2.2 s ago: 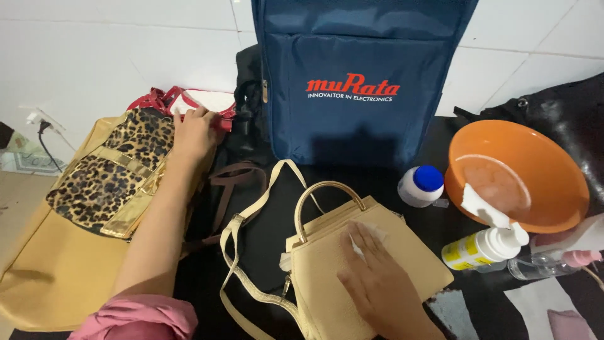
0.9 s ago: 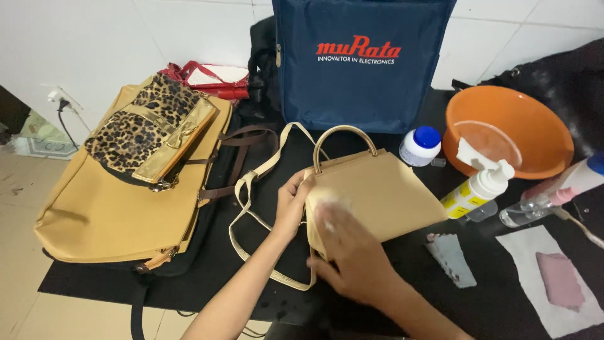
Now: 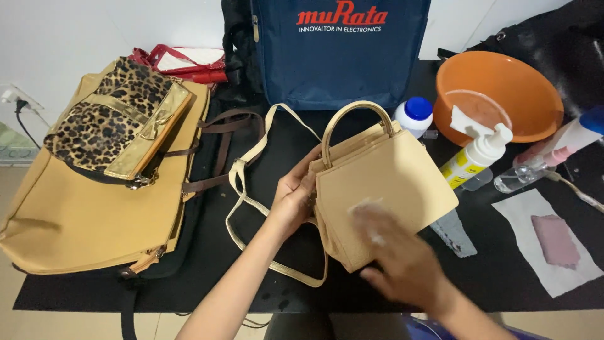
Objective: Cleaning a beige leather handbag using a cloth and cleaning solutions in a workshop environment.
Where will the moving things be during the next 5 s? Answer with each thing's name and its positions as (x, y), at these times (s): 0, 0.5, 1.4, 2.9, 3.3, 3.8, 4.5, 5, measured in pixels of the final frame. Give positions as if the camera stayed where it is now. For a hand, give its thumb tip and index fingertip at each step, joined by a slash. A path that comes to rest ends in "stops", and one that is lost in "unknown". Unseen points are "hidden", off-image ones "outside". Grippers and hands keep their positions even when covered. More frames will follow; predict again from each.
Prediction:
beige leather handbag: (379, 195) (384, 194) (391, 197) (391, 204) stops
white wipe: (370, 219) (347, 198) (360, 218) (413, 223) (401, 187) (369, 230) (456, 206) (387, 224)
left hand: (315, 172)/(323, 145) (321, 175)/(327, 149) (320, 177)/(325, 149) (339, 208)/(335, 158) (338, 204)/(334, 156) (336, 199)/(335, 152) stops
right hand: (362, 267)/(356, 216) (325, 274)/(327, 199) (346, 281)/(341, 224) (400, 264)/(393, 220) (373, 223)/(378, 181) (359, 281)/(346, 240) (441, 234)/(448, 200) (375, 267)/(368, 227)

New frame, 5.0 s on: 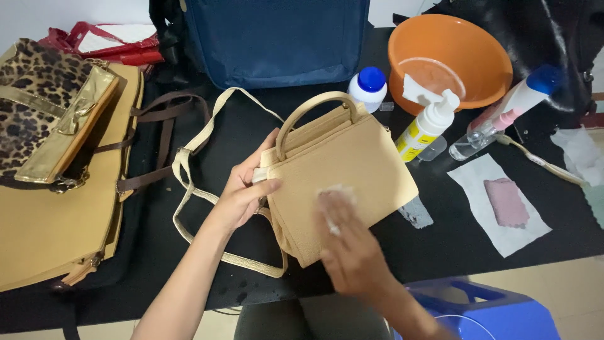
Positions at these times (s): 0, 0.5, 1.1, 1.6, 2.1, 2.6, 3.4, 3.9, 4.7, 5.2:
white wipe: (336, 206) (410, 181) (305, 225) (392, 198) (297, 227) (387, 192) (355, 210) (346, 149) (361, 140) (387, 137)
right hand: (325, 252)/(317, 210) (403, 209)/(393, 183) (292, 277)/(284, 233) (387, 232)/(379, 199) (293, 284)/(284, 232) (385, 235)/(378, 198) (351, 252)/(344, 212) (295, 191)/(322, 146) (327, 183)/(344, 140) (356, 169)/(363, 139)

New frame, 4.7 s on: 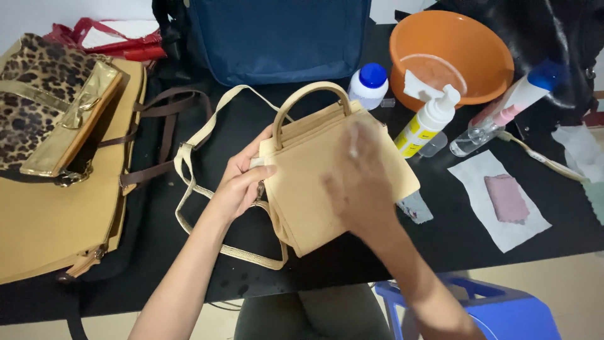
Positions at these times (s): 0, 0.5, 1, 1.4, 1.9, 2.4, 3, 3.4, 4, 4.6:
white wipe: (361, 134) (389, 131) (325, 204) (321, 150) (359, 165) (292, 190) (366, 201) (353, 201) (414, 187) (335, 222)
right hand: (327, 177)/(344, 133) (355, 163)/(363, 134) (331, 242)/(314, 210) (302, 206)/(304, 152) (352, 209)/(344, 174) (279, 258)/(275, 201) (378, 251)/(363, 210) (353, 254)/(342, 208) (403, 224)/(401, 187) (344, 264)/(329, 227)

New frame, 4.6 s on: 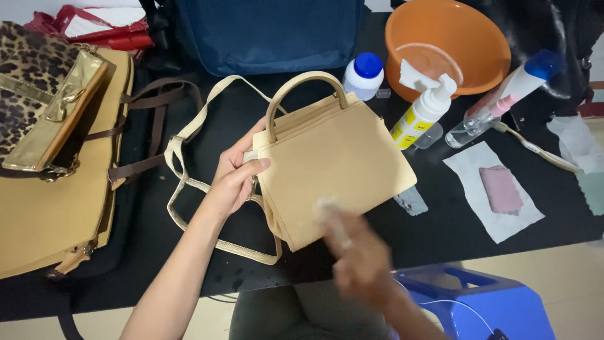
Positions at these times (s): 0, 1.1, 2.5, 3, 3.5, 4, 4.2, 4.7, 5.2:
beige leather handbag: (331, 168) (333, 175) (317, 168) (321, 170) stops
white wipe: (330, 217) (299, 172) (499, 189) (505, 195) stops
grey cleaning cloth: (412, 201) (412, 201) (412, 201) (420, 177) (480, 197) (417, 195) (417, 195) (404, 199) (473, 179)
right hand: (340, 258)/(325, 222) (295, 220)/(292, 179) (498, 191)/(518, 161) (424, 189)/(414, 173) (504, 182)/(471, 195) (457, 191)/(462, 168) (422, 207)/(424, 192) (416, 199)/(421, 194) (477, 188)/(493, 186)

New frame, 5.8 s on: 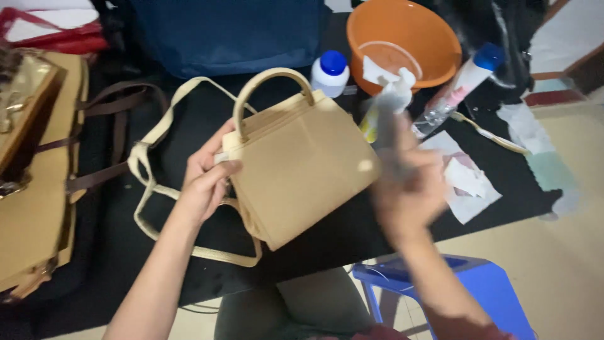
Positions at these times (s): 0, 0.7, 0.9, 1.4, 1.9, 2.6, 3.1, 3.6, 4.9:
grey cleaning cloth: (389, 137) (260, 158) (259, 153) (246, 168) (261, 200) (328, 252) (347, 102) (265, 141) (285, 179)
left hand: (239, 163)/(234, 118) (231, 144)/(240, 115) (228, 145)/(236, 116) (228, 143)/(235, 117) (234, 148)/(237, 121) (231, 146)/(236, 118) (233, 123)/(235, 117) (233, 121)/(234, 113) (237, 125)/(238, 122)
right hand: (382, 161)/(391, 156) (234, 198)/(229, 152) (233, 190)/(227, 147) (245, 208)/(217, 184) (265, 237)/(236, 224) (342, 235)/(308, 232) (346, 116)/(344, 74) (261, 168)/(235, 135) (298, 217)/(266, 200)

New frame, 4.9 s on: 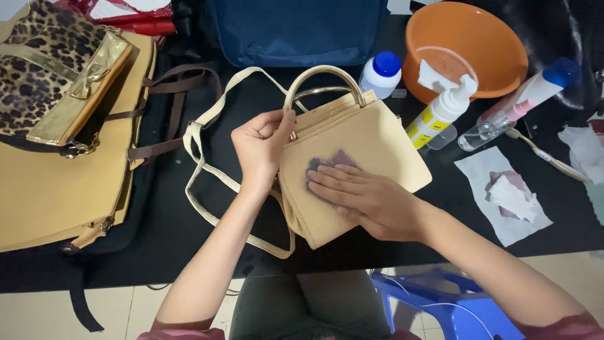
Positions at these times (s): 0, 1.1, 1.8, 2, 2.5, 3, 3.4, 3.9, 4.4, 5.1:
beige leather handbag: (349, 168) (350, 166) (354, 170) (357, 174) (361, 179) (348, 172) stops
grey cleaning cloth: (330, 173) (356, 204) (443, 176) (410, 108) (316, 176) (455, 97) (347, 135) (345, 132) (350, 146) (350, 152)
left hand: (288, 115)/(288, 112) (288, 110)/(288, 110) (309, 105)/(307, 115) (311, 112)/(309, 114) (307, 115)/(309, 121) (304, 93)/(302, 112) (309, 95)/(302, 116) stops
right hand: (338, 212)/(308, 191) (372, 245)/(339, 231) (481, 165)/(453, 139) (414, 136)/(436, 98) (282, 193)/(292, 155) (461, 120)/(448, 81) (349, 176)/(333, 142) (348, 172)/(330, 142) (354, 177)/(333, 155) (356, 186)/(334, 163)

